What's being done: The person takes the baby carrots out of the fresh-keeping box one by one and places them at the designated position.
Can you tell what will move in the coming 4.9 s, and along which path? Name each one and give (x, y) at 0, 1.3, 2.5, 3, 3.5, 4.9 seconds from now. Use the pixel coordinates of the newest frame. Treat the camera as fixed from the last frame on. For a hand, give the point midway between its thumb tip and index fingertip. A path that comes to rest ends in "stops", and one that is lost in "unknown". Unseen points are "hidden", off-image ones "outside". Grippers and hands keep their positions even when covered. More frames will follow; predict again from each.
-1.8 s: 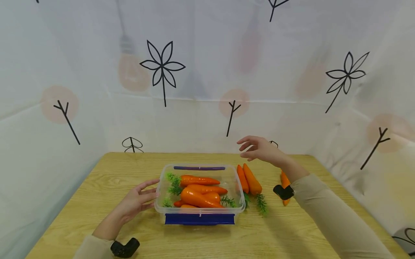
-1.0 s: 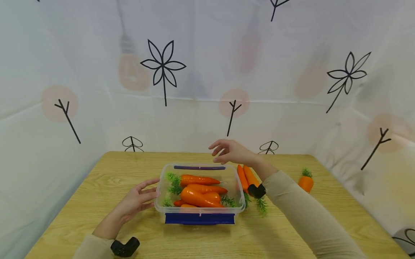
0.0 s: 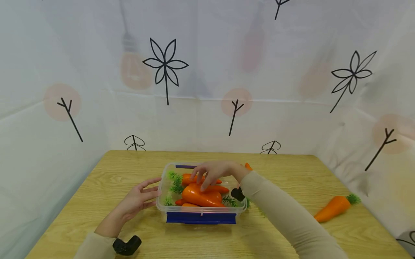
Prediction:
orange toy carrot with green top: (199, 197) (195, 183) (231, 164) (246, 167) (260, 168) (265, 180)
right hand: (201, 186) (200, 174) (236, 155) (252, 155) (265, 157) (270, 170)

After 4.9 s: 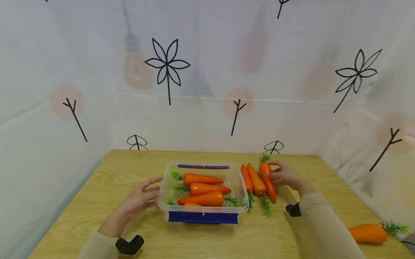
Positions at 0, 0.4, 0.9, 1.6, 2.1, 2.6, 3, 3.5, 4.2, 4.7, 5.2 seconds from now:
right hand: (273, 170) (271, 172) (276, 172) (280, 166) (272, 158) (255, 154) (239, 155) (222, 159) (209, 175) (205, 190) (203, 188)

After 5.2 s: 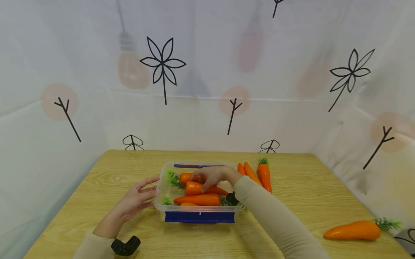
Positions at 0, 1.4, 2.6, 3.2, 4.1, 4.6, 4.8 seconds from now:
orange toy carrot with green top: (204, 189) (209, 172) (237, 165) (259, 168) (278, 174) (278, 181) (277, 183)
right hand: (200, 187) (209, 165) (242, 153) (266, 156) (287, 165) (287, 174) (286, 174)

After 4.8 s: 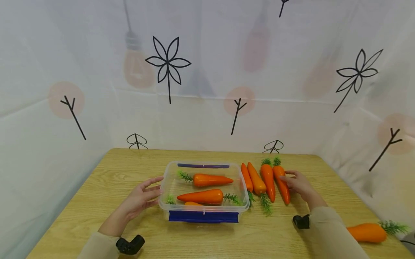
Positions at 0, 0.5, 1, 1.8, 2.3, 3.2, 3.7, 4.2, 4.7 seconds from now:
right hand: (290, 175) (290, 174) (292, 163) (274, 148) (251, 147) (215, 159) (209, 177) (209, 187) (207, 180)

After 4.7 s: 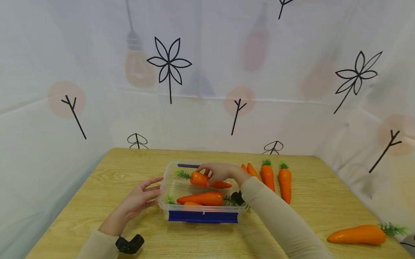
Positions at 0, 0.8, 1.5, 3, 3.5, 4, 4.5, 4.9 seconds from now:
orange toy carrot with green top: (208, 181) (208, 168) (223, 160) (267, 175) (285, 180) (298, 183) (294, 186) (290, 185)
right hand: (207, 180) (209, 162) (226, 150) (274, 163) (293, 169) (306, 174) (302, 179) (300, 178)

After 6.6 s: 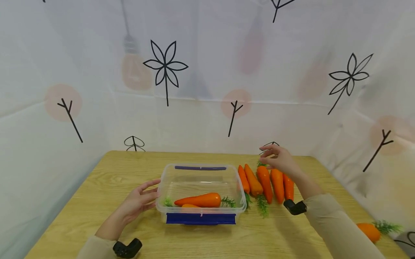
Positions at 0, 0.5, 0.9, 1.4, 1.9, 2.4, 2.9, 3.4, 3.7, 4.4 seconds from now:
orange toy carrot with green top: (202, 200) (202, 200) (202, 200) (202, 200) (202, 200) (202, 201) (199, 191) (195, 174) (196, 168) (217, 162)
right hand: (265, 155) (247, 153) (231, 156) (212, 168) (203, 188) (206, 200) (205, 192) (200, 175) (201, 169) (220, 164)

